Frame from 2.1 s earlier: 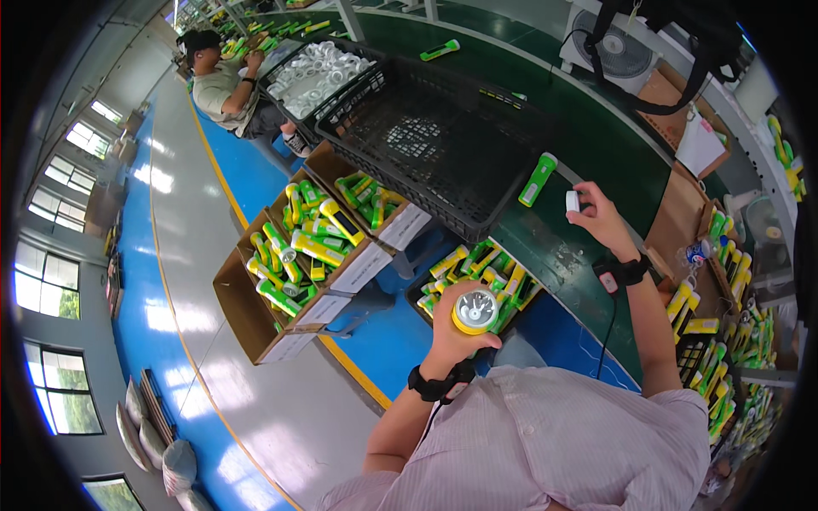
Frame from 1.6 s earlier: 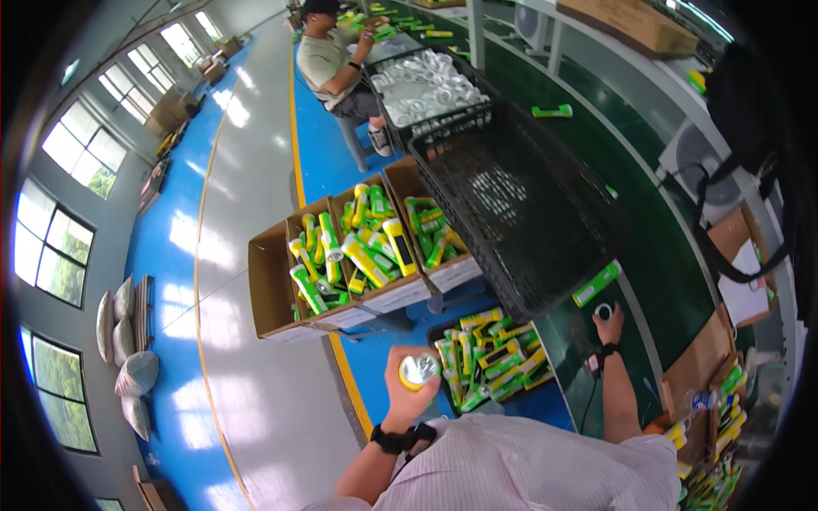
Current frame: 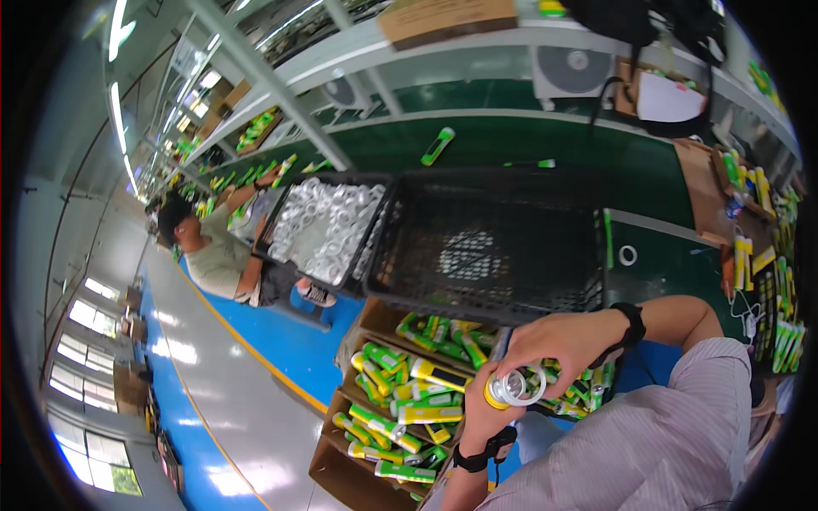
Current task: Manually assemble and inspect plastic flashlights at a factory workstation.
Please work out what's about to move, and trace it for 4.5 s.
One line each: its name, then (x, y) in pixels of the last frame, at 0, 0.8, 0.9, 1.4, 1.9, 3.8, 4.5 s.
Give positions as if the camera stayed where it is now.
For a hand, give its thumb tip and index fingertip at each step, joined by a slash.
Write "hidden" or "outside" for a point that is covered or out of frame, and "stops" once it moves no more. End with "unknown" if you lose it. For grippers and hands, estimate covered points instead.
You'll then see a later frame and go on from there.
green and yellow flashlight: (504, 388) (719, 363) (712, 381) (704, 430) (724, 428) (714, 271) (736, 272)
white ring with clear lens: (523, 383) (743, 355) (739, 377) (726, 435) (737, 431) (713, 247) (735, 248)
left hand: (527, 396)/(507, 367) (726, 381)/(729, 342) (719, 397)/(725, 356) (705, 447)/(723, 395) (723, 447)/(740, 383) (716, 257)/(711, 261) (726, 258)/(722, 262)
right hand: (546, 395)/(501, 373) (745, 368)/(742, 344) (742, 388)/(741, 370) (719, 460)/(731, 421) (730, 447)/(749, 411) (716, 297)/(722, 279) (735, 298)/(744, 289)

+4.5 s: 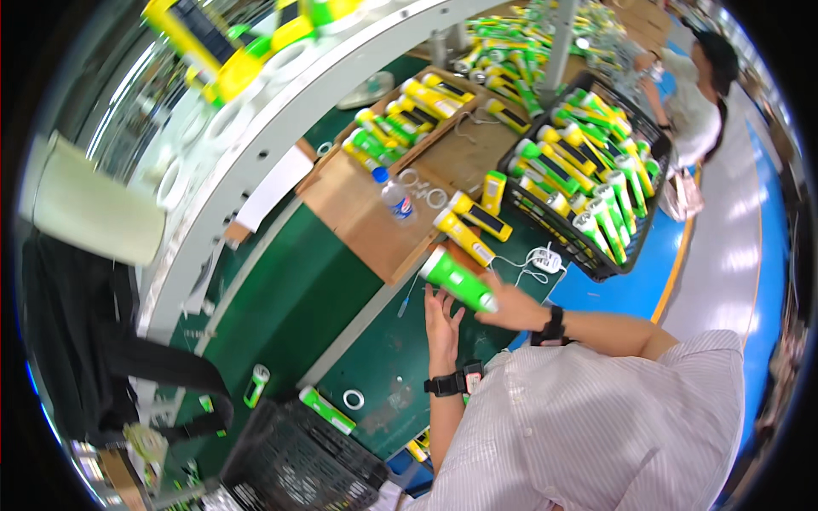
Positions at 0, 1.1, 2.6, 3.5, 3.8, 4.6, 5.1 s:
white plastic ring: (353, 400) (353, 400) (353, 400) (345, 393) (428, 362) (571, 340) (497, 314)
green and yellow flashlight: (257, 385) (257, 385) (298, 343) (455, 306) (461, 312) stops
left hand: (428, 298)/(435, 285) (553, 396)/(545, 395) (495, 389)/(490, 385) (359, 394)/(350, 394) (427, 378)/(420, 363) (570, 361)/(562, 343) (515, 400)/(510, 396)
right hand: (483, 314)/(488, 276) (514, 212)/(487, 204) (291, 338)/(272, 318) (438, 304)/(426, 271) (468, 339)/(455, 297) (566, 344)/(571, 338) (505, 317)/(486, 293)

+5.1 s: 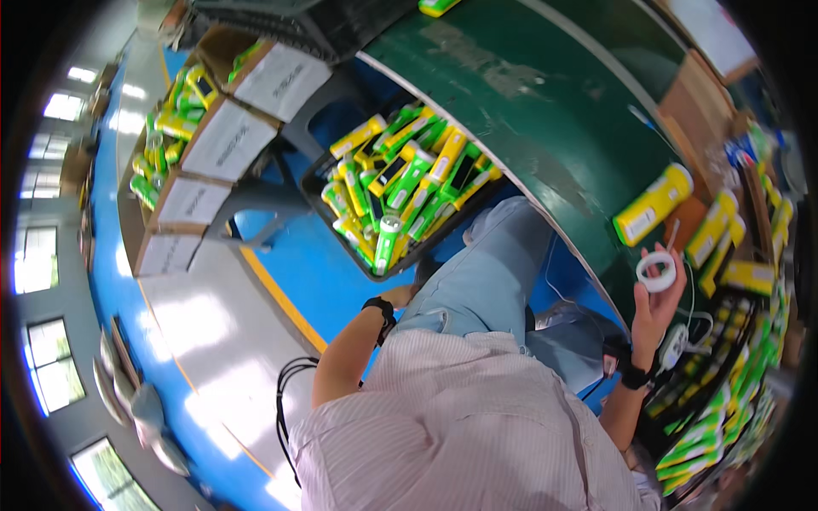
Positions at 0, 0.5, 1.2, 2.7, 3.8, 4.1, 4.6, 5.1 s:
white plastic ring: (656, 271) (644, 286) (678, 463) hidden hidden hidden hidden hidden
left hand: (424, 292)/(426, 286) (435, 310)/(420, 309) (584, 345)/(618, 331) unknown
right hand: (639, 285)/(672, 256) (629, 306)/(660, 287) (676, 406)/(660, 361) (644, 272)/(643, 262) (645, 275)/(647, 265) (640, 279)/(646, 270) (637, 262)/(656, 251) (621, 234)/(658, 217)

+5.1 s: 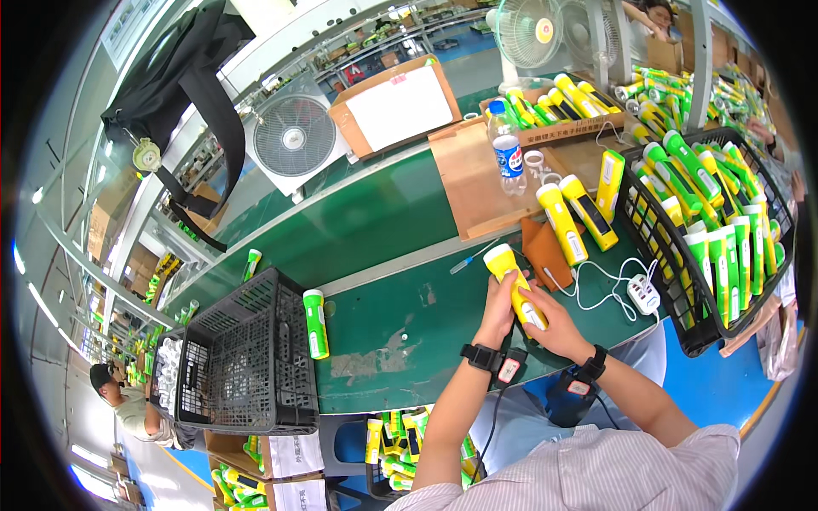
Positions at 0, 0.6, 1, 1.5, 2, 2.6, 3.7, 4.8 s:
green and yellow flashlight: (515, 287) (510, 288) (514, 294) (513, 293) (515, 289) (528, 290) (497, 288) (506, 290)
white charging cable: (593, 284) (593, 284) (593, 284) (593, 284) (593, 271) (611, 272) (613, 287) (613, 287)
orange cloth: (544, 253) (544, 253) (544, 253) (544, 253) (544, 253) (544, 253) (539, 260) (539, 286)
left hand: (512, 270)/(510, 265) (502, 262)/(507, 267) (508, 266)/(511, 270) (503, 266)/(506, 268) (510, 270)/(512, 264) (546, 289)/(517, 255) (487, 262)/(499, 257) (478, 266)/(514, 268)
right hand: (524, 329)/(523, 290) (521, 340)/(526, 303) (553, 367)/(551, 362) (529, 307)/(537, 294) (541, 268)/(541, 259) (545, 272)/(543, 267) (524, 227)/(531, 228) (517, 255)/(512, 250)

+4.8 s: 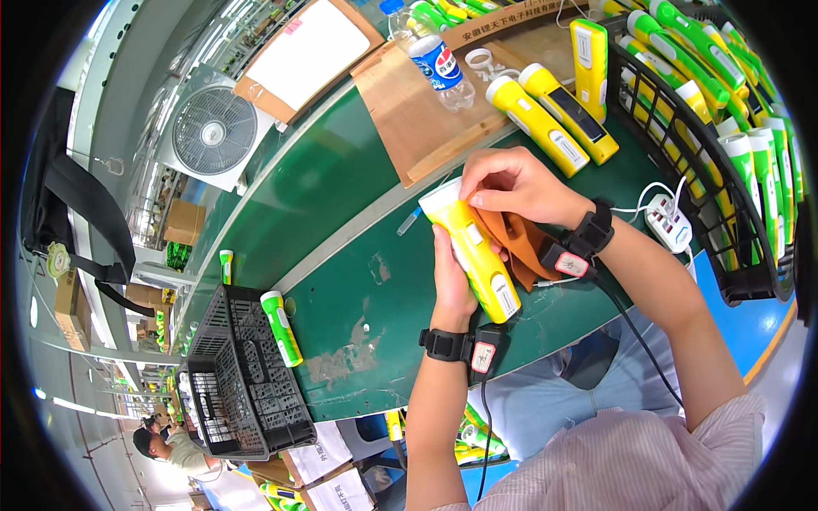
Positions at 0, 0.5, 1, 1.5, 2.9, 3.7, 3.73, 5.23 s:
green and yellow flashlight: (472, 252) (480, 257) (480, 258) (483, 259) (409, 251) (425, 212) (427, 213) (418, 220)
orange cloth: (518, 243) (517, 246) (516, 248) (523, 249) (539, 243) stops
left hand: (426, 226)/(478, 216) (441, 229)/(484, 217) (445, 231)/(483, 219) (448, 231)/(491, 221) (374, 238)/(394, 200) (413, 217)/(411, 192) (416, 216)/(412, 194) (410, 223)/(434, 197)
right hand: (473, 203)/(465, 197) (479, 208)/(460, 197) (477, 212)/(462, 200) (482, 212)/(467, 200) (478, 318)/(446, 258) (461, 218)/(455, 228) (460, 218)/(454, 227) (468, 271)/(454, 228)

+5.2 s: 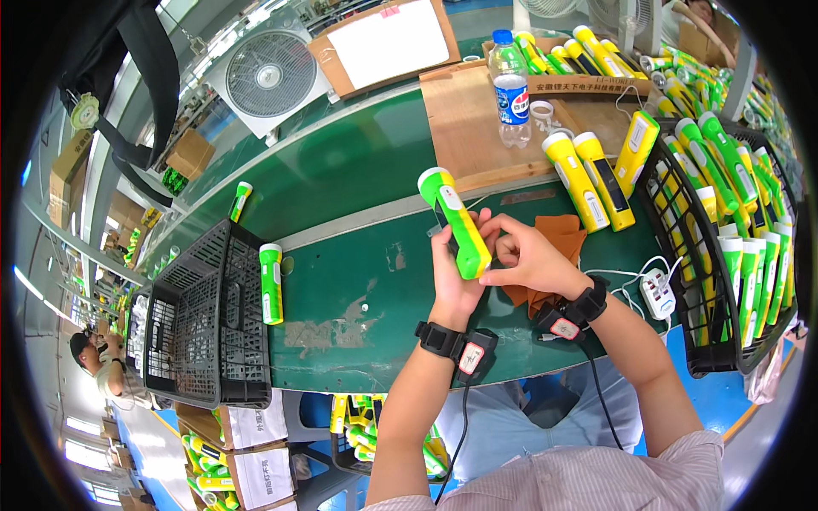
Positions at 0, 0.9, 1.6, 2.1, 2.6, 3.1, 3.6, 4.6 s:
green and yellow flashlight: (455, 224) (505, 264) (563, 217) hidden (785, 240) hidden hidden hidden
green and yellow flashlight: (575, 181) (575, 181) (575, 181) (575, 181) (575, 181) (575, 181) (575, 181) (585, 201)
left hand: (446, 223)/(473, 209) (521, 263)/(510, 231) (461, 234)/(460, 237) (452, 221)/(451, 246) (443, 219)/(443, 245) (450, 223)/(450, 250) (447, 219)/(458, 233) (495, 237)/(500, 235)
right hand: (486, 281)/(483, 241) (504, 250)/(504, 222) (511, 227)/(516, 181) unknown

